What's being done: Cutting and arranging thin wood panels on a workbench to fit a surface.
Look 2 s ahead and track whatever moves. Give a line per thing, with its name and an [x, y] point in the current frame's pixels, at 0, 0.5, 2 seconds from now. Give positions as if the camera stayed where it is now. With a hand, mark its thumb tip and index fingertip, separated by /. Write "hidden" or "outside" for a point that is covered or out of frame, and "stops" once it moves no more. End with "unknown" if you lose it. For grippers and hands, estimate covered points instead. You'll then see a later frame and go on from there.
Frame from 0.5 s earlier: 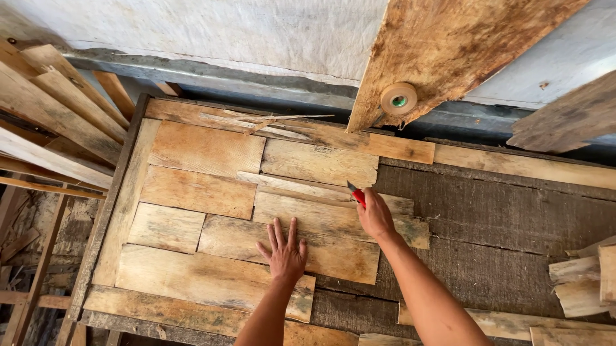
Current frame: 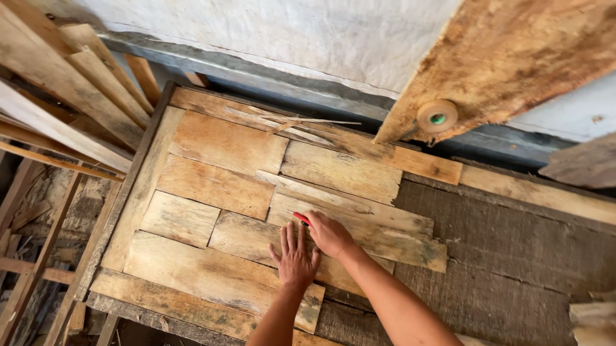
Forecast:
red utility knife: [303, 218] [280, 216] [280, 214]
right hand: [310, 226]/[309, 217] [294, 220]/[280, 208] [295, 221]/[281, 207]

